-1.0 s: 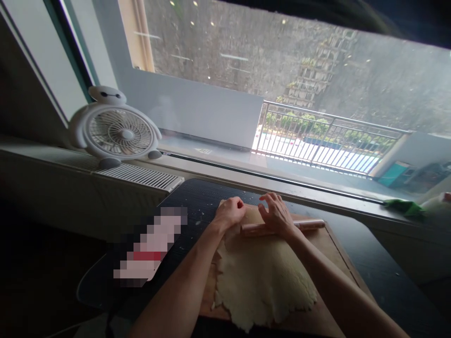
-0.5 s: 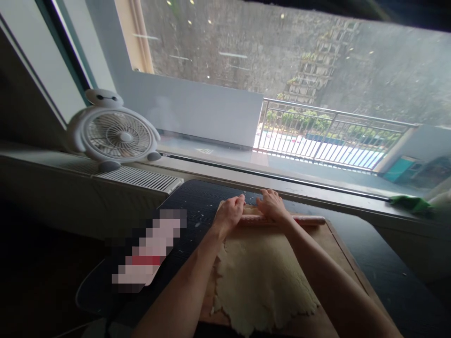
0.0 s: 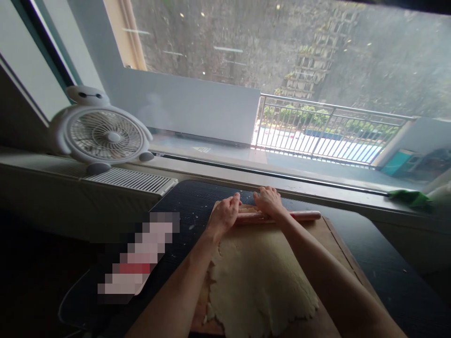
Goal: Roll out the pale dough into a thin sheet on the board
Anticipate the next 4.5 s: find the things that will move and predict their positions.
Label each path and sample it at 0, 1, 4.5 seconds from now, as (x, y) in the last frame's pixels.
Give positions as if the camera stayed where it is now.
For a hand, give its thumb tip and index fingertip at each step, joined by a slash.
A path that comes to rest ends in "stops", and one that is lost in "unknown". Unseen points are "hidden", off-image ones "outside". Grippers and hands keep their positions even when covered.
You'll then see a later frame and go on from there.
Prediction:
pale dough sheet: (261, 270) (259, 274) (271, 269)
wooden rolling pin: (278, 217) (288, 244) hidden
left hand: (238, 194)/(241, 206) (251, 214)/(246, 217) (239, 209)/(239, 204)
right hand: (255, 191)/(258, 193) (281, 235)/(275, 233) unknown

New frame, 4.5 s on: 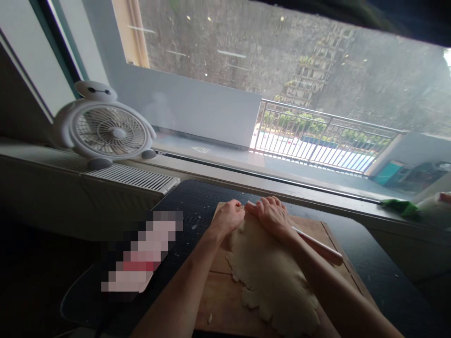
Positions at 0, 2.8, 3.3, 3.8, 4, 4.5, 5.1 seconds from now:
pale dough sheet: (272, 269) (280, 282) (280, 279) (280, 277) (279, 279) (280, 276) (269, 246)
wooden rolling pin: hidden (307, 242) (306, 238) (308, 229) (303, 238) (306, 231) (323, 239)
left hand: (242, 210)/(241, 205) (253, 225)/(255, 206) unknown

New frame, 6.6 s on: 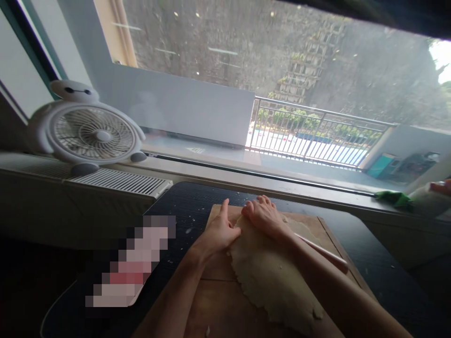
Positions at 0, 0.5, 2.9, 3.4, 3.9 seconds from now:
wooden rolling pin: (295, 238) (293, 243) (292, 230) (291, 226) (309, 240)
right hand: (245, 208)/(248, 207) (245, 206)/(246, 207) (260, 203)/(261, 208) (264, 202)/(265, 200) (292, 229)/(290, 229)

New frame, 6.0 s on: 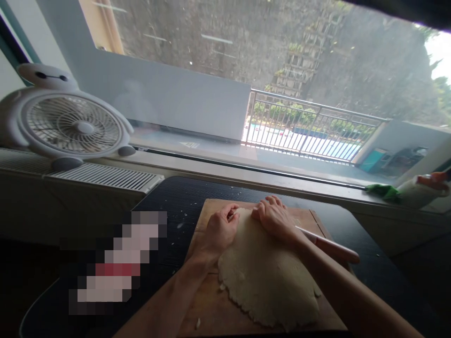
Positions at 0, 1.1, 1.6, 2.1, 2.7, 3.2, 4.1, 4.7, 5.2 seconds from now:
pale dough sheet: (264, 268) (269, 275) (263, 272) (261, 274) (260, 279) (264, 273) (262, 275) stops
wooden rolling pin: (304, 235) (307, 236) (301, 236) (295, 236) (290, 244) (290, 229) (282, 226) (282, 231) (283, 225)
left hand: (238, 212)/(239, 207) (235, 227)/(234, 234) (232, 214)/(232, 201) (229, 214)/(228, 199) (226, 213)/(225, 199) (224, 211)/(225, 199) (228, 220)/(226, 201) (229, 225)/(229, 203) (229, 224)/(230, 204)
right hand: (258, 205)/(259, 205) (277, 213)/(277, 221) unknown

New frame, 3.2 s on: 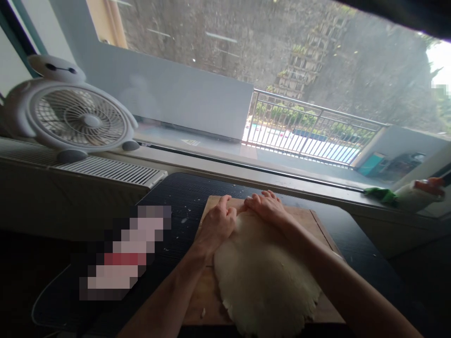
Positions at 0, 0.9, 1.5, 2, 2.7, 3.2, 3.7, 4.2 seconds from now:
wooden rolling pin: (292, 228) (285, 225) (284, 230) (285, 225) (290, 225) (285, 224) (286, 220) (289, 219)
left hand: (229, 209)/(230, 197) (232, 217)/(231, 199) stops
right hand: (248, 205)/(252, 207) (255, 199)/(257, 210) (253, 200)/(254, 209) (253, 199)/(254, 205) (258, 200)/(260, 205) (263, 216)/(266, 223) (262, 202)/(262, 211) (260, 197)/(260, 202)

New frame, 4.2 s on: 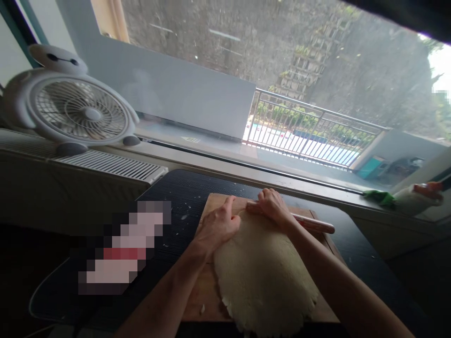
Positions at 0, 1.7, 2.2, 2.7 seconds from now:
wooden rolling pin: (290, 218) (342, 244) (290, 232) hidden
right hand: (261, 195)/(261, 200) (318, 215)/(312, 219) (257, 202)/(258, 208) unknown

